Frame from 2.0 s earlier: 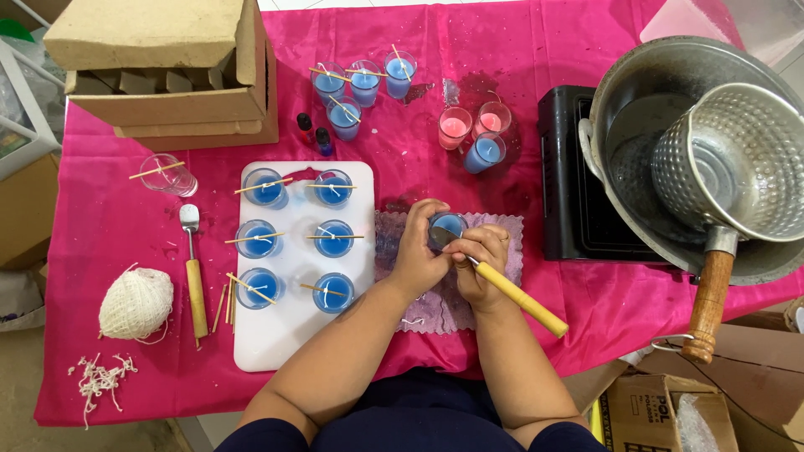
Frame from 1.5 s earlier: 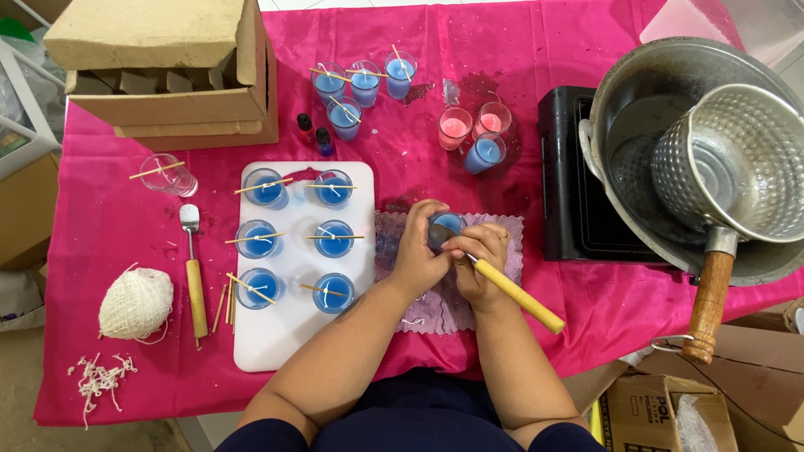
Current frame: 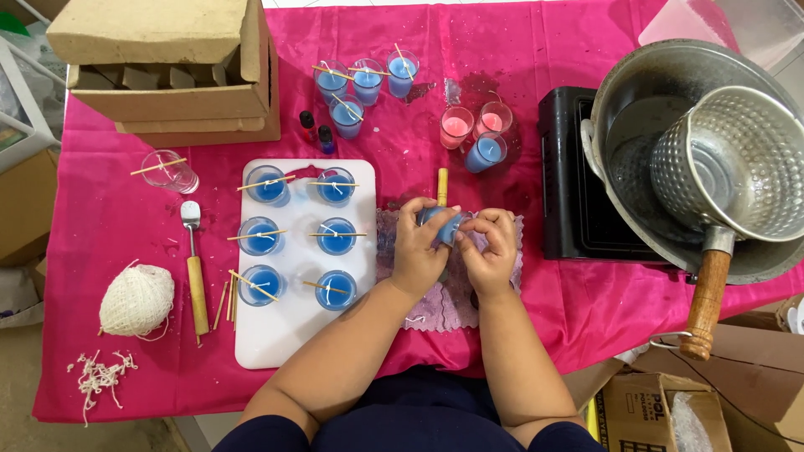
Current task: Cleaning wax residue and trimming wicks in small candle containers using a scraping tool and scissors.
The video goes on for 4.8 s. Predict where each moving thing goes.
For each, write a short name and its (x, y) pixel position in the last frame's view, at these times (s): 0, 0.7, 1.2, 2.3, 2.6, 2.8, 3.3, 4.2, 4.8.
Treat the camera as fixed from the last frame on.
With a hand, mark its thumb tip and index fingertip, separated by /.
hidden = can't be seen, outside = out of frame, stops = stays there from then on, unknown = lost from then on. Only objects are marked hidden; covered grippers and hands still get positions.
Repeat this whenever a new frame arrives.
blue candle in a small glass: (443, 226) (450, 222) (481, 205) (452, 157) stops
blue candle in a small glass: (347, 118) (347, 118) (347, 118) (347, 118) (347, 118) (347, 118) (355, 116) (434, 226) (420, 246)
thin wooden wick-holder stick: (347, 107) (347, 107) (347, 107) (347, 107) (347, 107) (347, 107) (377, 146) (436, 223) (420, 243)
left hand: (455, 230)/(458, 209) (457, 235)/(446, 198) (458, 235)/(448, 203) (457, 177)/(436, 148) (459, 181)/(430, 135) (411, 151)/(403, 111) (342, 133)/(335, 110) (435, 300)/(426, 248) (424, 270)/(395, 235)
right hand: (456, 230)/(462, 226) (472, 226)/(477, 208) (467, 215)/(511, 187) (452, 174)/(459, 137) (443, 170)/(468, 128) (412, 151)/(432, 111) (351, 147)/(370, 94) (427, 251)/(445, 184) (440, 267)/(439, 223)

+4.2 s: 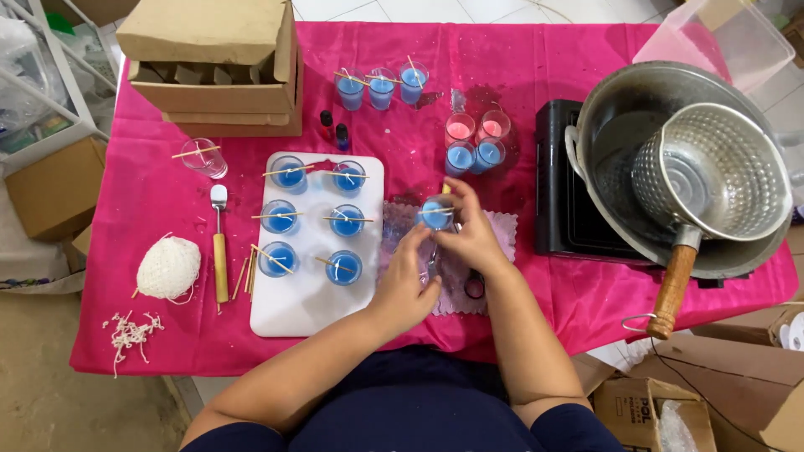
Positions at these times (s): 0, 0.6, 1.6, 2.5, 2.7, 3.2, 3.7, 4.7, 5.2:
blue candle in a small glass: (436, 215) (423, 232) stops
scissors with black and pink handles: (474, 279) (474, 279) (485, 257) (453, 265) (453, 263) (455, 265) (455, 264) (454, 260) (473, 246)
thin wooden wick-holder stick: (437, 211) (423, 228) (426, 224) (426, 225) (426, 224) (427, 223) (427, 223) (428, 226) (439, 241)
left hand: (433, 280)/(427, 231) (425, 256)/(401, 222) (409, 231)/(406, 234) (410, 231)/(409, 234) (410, 232)/(409, 234) (411, 231)/(410, 235) (412, 231)/(410, 235) (410, 231)/(410, 234) (420, 243)/(417, 248)
right hand: (429, 238)/(448, 179) (440, 253)/(441, 213) (489, 284)/(497, 264) (462, 297)/(468, 272) (462, 296)/(468, 272) (464, 294)/(467, 271) (464, 296)/(469, 274) (462, 293)/(470, 268) (480, 275)/(491, 258)

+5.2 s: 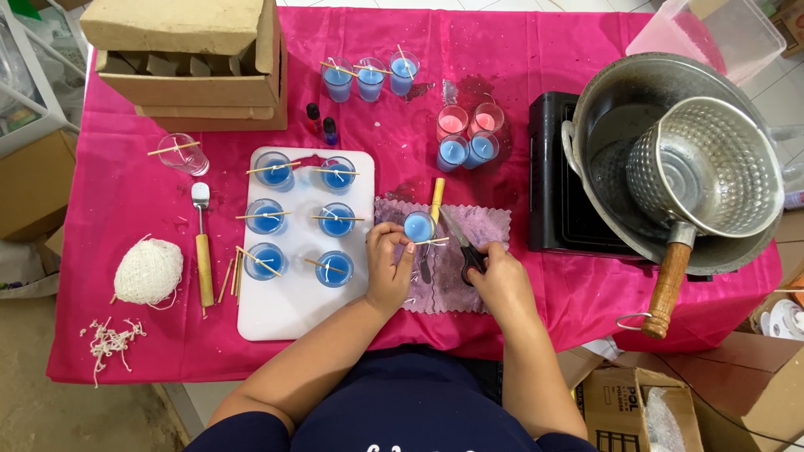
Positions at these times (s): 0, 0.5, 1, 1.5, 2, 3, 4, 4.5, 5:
thin wooden wick-holder stick: (430, 241) (433, 245) (430, 249) (436, 259) (440, 265) (445, 269) (436, 268) (432, 278) (431, 273)
left hand: (410, 242)/(407, 247) (413, 245)/(412, 250) (413, 248)/(412, 247) (435, 261)/(429, 256) (437, 267)/(432, 266) (439, 271)/(436, 268) (433, 261)/(430, 262) (440, 262)/(434, 274) (431, 253)/(430, 262)
right hand: (471, 272)/(482, 254) (468, 261)/(471, 251) (448, 254)/(448, 251) (445, 260)/(444, 258) (444, 261)/(446, 263) (455, 267)/(458, 268) (447, 267)/(446, 265) (439, 275)/(439, 278) (428, 278)/(430, 288)

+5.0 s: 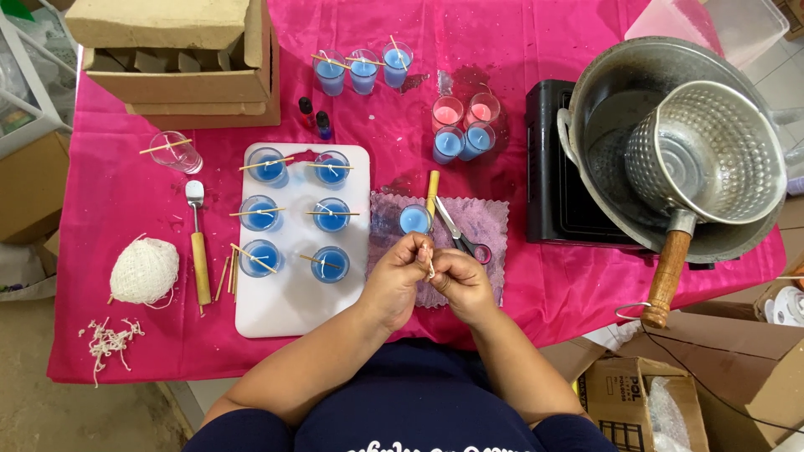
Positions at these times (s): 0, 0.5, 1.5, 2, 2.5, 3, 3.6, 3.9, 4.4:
metal scraper with yellow wooden handle: (430, 217) (430, 217) (430, 217) (430, 217) (430, 218) (466, 259) (481, 293) (481, 296) (493, 281)
thin wooden wick-holder stick: (430, 266) (424, 254) (453, 243) (428, 256) (412, 244) (414, 239) (448, 263) (445, 267) (451, 278)
left hand: (429, 247)/(428, 255) (410, 234)/(414, 241) (408, 263)/(409, 264) (436, 262)/(437, 266) (422, 258)/(424, 238) (419, 255)/(420, 240) (441, 288)/(446, 258) (444, 289)/(446, 256) (449, 295)/(452, 264)
right hand: (426, 271)/(429, 281) (437, 269)/(433, 289) (462, 258)/(460, 270) (433, 277)/(437, 280) (442, 248)/(428, 249) (447, 261)/(454, 257) (471, 286)/(452, 281) (470, 287)/(449, 284) (480, 273)/(466, 259)

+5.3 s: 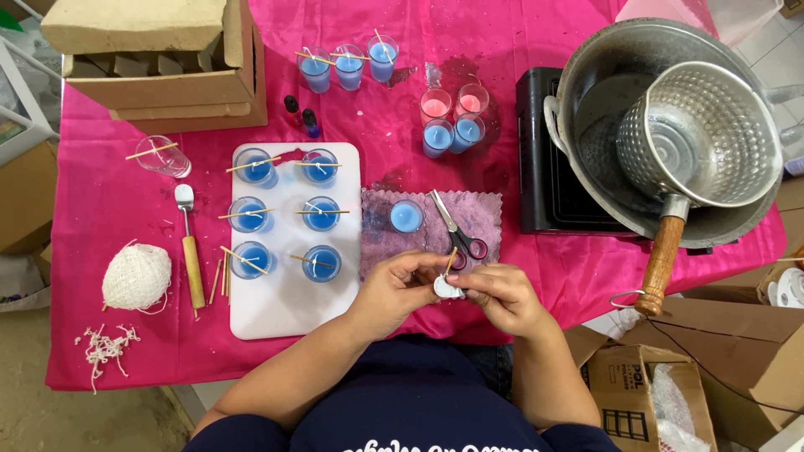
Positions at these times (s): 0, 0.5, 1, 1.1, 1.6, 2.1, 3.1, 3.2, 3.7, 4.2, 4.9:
metal scraper with yellow wooden handle: (477, 295) (481, 286) (478, 296) (484, 287) (481, 289) (480, 286) (468, 262) (473, 265) (481, 260) (480, 262) (461, 268)
thin wooden wick-holder stick: (450, 264) (449, 258) (450, 264) (452, 263) (450, 264) (447, 260) (420, 245) (428, 251) (442, 252) (441, 251) (419, 246)
left hand: (447, 293)/(450, 258) (447, 287)/(447, 254) (445, 292)/(447, 259) (449, 295)/(448, 261) (448, 292)/(447, 258) (444, 289)/(444, 256) (422, 254)/(423, 265) (426, 258)/(423, 280) (423, 269)/(414, 280) (428, 256)/(425, 254) (431, 259)/(430, 245)
right hand: (468, 288)/(450, 281) (469, 280)/(453, 268) (466, 287)/(447, 278) (472, 281)/(455, 269) (469, 281)/(452, 270) (469, 277)/(452, 267) (437, 255)/(438, 251) (452, 254)/(444, 236) (464, 235)/(461, 238) (464, 238)/(459, 244) (454, 262)/(451, 250)

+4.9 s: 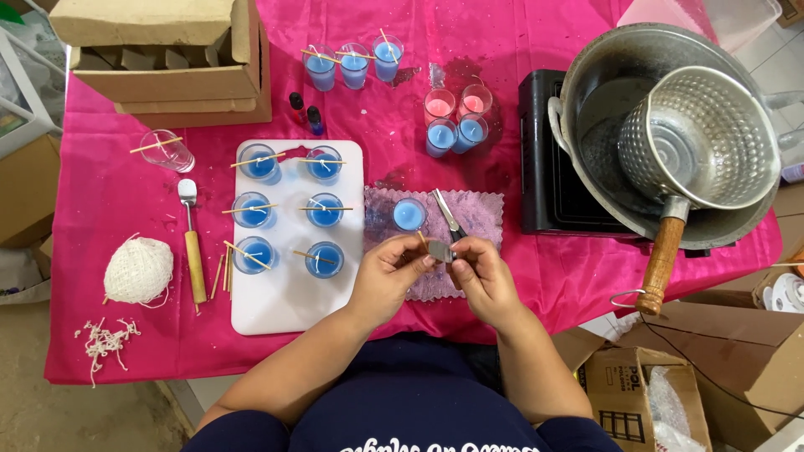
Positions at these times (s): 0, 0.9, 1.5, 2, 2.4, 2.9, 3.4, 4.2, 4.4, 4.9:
metal scraper with yellow wooden handle: (466, 266) (479, 275) (480, 273) (480, 271) (487, 263) (487, 268) (472, 271) (464, 275) (473, 291) (473, 291)
thin wooden wick-holder stick: (425, 244) (442, 256) (445, 257) (443, 258) (448, 264) (447, 262) (436, 263) (420, 265) (426, 260) (386, 257)
left hand: (436, 256)/(435, 242) (449, 283)/(444, 251) (454, 287)/(444, 252) (451, 283)/(442, 251) (452, 285)/(450, 261) (438, 258)/(433, 269) (431, 273)/(432, 252) (423, 270)/(418, 270) (420, 265)/(421, 268) (369, 263)/(374, 262)
right hand: (458, 261)/(455, 249) (461, 273)/(457, 240) (464, 271)/(459, 237) (467, 271)/(458, 238) (451, 265)/(454, 236) (461, 242)/(462, 245) (436, 262)/(452, 220) (431, 269)/(417, 247) (436, 259)/(420, 248) (402, 255)/(399, 252)

